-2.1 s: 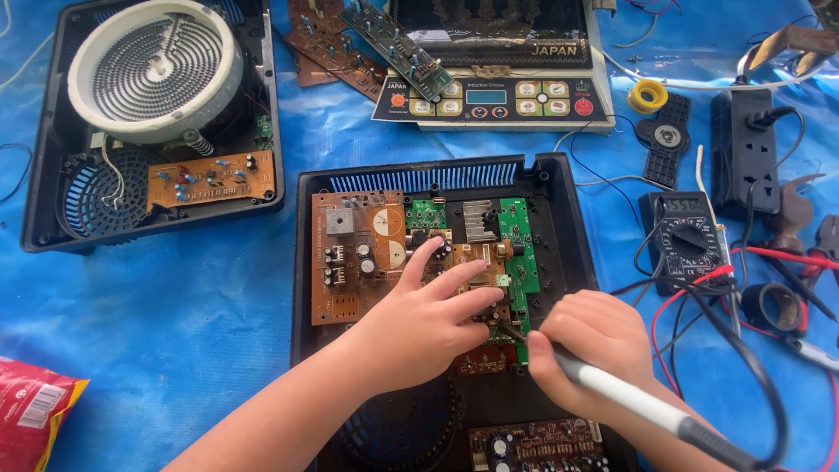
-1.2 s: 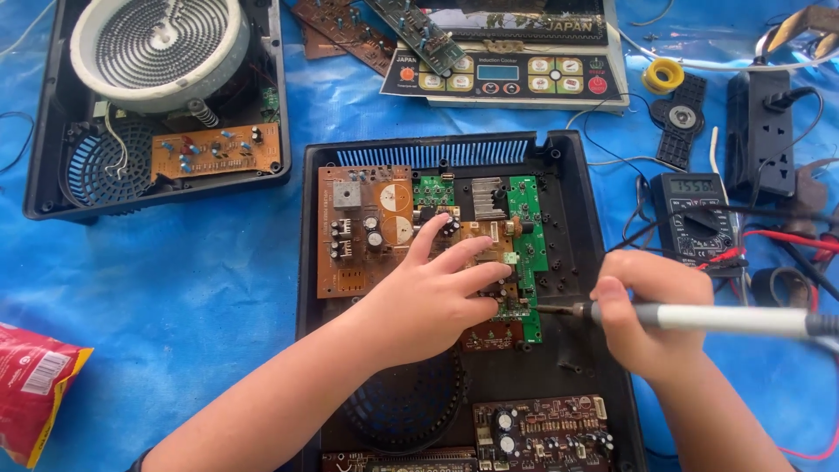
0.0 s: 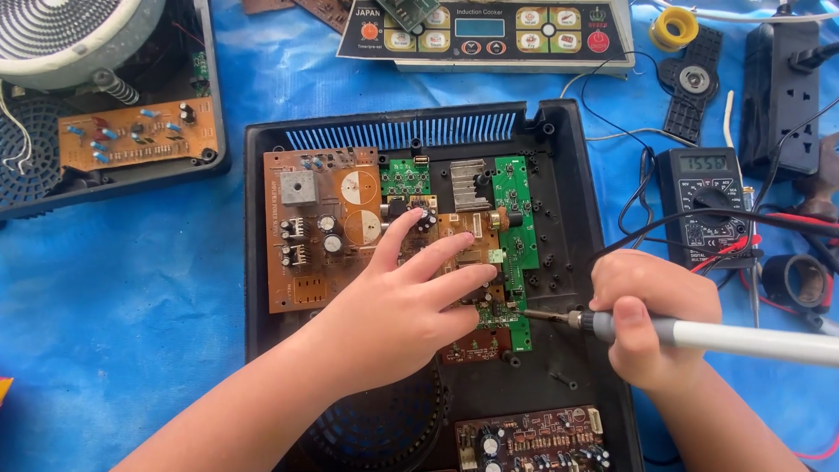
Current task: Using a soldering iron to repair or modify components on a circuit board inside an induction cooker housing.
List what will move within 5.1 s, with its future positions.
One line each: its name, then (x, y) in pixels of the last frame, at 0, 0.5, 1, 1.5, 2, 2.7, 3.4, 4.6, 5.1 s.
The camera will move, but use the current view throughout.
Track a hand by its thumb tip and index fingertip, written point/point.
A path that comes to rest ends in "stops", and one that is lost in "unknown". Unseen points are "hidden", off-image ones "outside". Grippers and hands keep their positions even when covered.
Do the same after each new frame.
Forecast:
white and grey soldering iron: (679, 333) (663, 360) (665, 363) (670, 356) (669, 356) (661, 378) (669, 375) (659, 383) (661, 380)
right hand: (622, 296)/(602, 313) (607, 318)/(595, 334) (604, 319)/(593, 336) (614, 310)/(601, 327) (616, 308)/(601, 326) (599, 336)/(589, 335) (613, 330)/(596, 332) (600, 350)/(588, 336) (607, 338)/(592, 335)

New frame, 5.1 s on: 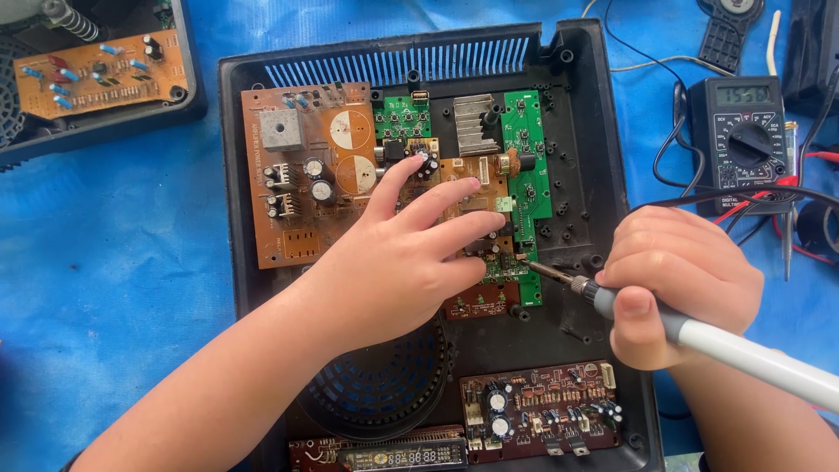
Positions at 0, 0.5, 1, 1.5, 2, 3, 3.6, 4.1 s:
white and grey soldering iron: (688, 332) (686, 331) (690, 328) (695, 329) (675, 352) (642, 342) (645, 332) (655, 348)
right hand: (628, 287)/(608, 286) (623, 296)/(601, 286) (631, 293)/(604, 283) (641, 293)/(609, 284) (596, 342)/(577, 303) (555, 312)/(560, 300) (561, 293)/(564, 290) (572, 318)/(568, 302)

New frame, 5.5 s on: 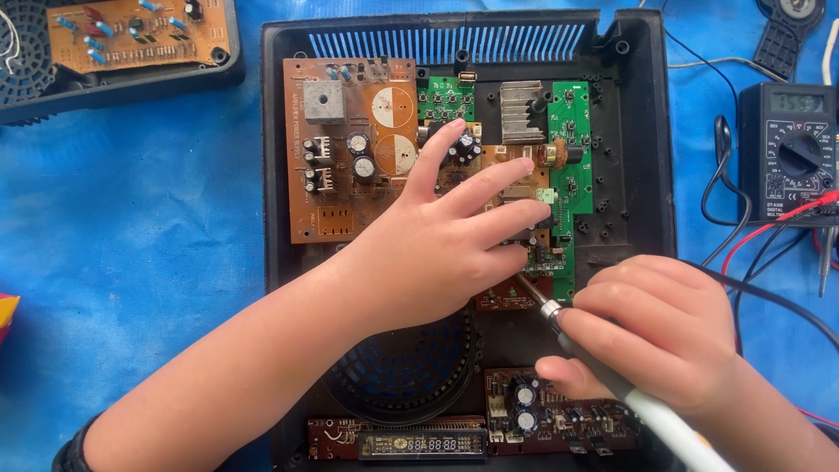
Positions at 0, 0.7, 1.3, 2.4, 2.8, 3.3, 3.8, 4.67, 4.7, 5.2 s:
white and grey soldering iron: (637, 400) (644, 410) (664, 364) (651, 378) (650, 379) (695, 366) (678, 358) (675, 362) (674, 362) (692, 383)
left hand: (507, 241)/(496, 267) (523, 249)/(507, 265) (492, 263)/(506, 257) (499, 248)/(513, 259) (498, 247)/(510, 258) (513, 252)/(513, 260) (517, 263)/(512, 258) (505, 244)/(498, 258) (506, 245)/(497, 260) (502, 255)/(501, 263)
right hand: (542, 374)/(574, 325) (546, 363)/(569, 336) (563, 323)/(574, 307) (550, 347)/(566, 316) (549, 348)/(562, 317) (608, 322)/(597, 311) (584, 317)/(586, 308) (582, 316)/(587, 310) (582, 315)/(588, 310) (598, 333)/(598, 321)

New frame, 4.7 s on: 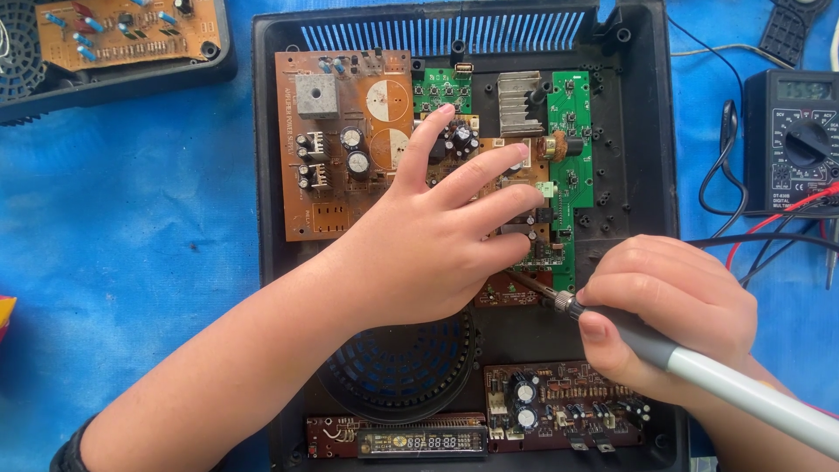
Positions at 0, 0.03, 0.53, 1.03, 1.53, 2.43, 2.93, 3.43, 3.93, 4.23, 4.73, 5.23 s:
white and grey soldering iron: (678, 361) (677, 361) (695, 383) (693, 388) (688, 381) (682, 379) (688, 376) (706, 367) (733, 353) (745, 335) (736, 322) (757, 355)
left hand: (504, 241)/(497, 255) (504, 241)/(496, 257) (500, 252)/(499, 260) (503, 273)/(498, 261) (502, 308)/(512, 272) (510, 298)/(504, 290) (495, 297)/(503, 288) (491, 299)/(497, 287) (495, 298)/(506, 284) (496, 295)/(498, 292) (496, 299)/(501, 295) (496, 302)/(502, 293)
right hand: (582, 314)/(588, 307) (583, 314)/(589, 308) (598, 332)/(599, 319) (596, 345)/(593, 333) (591, 340)/(590, 330) (584, 337)/(587, 326) (587, 330)/(591, 329) (616, 305)/(610, 325) (647, 286)/(636, 313) (664, 274)/(643, 301) (654, 258)/(639, 299) (669, 297)/(636, 321)

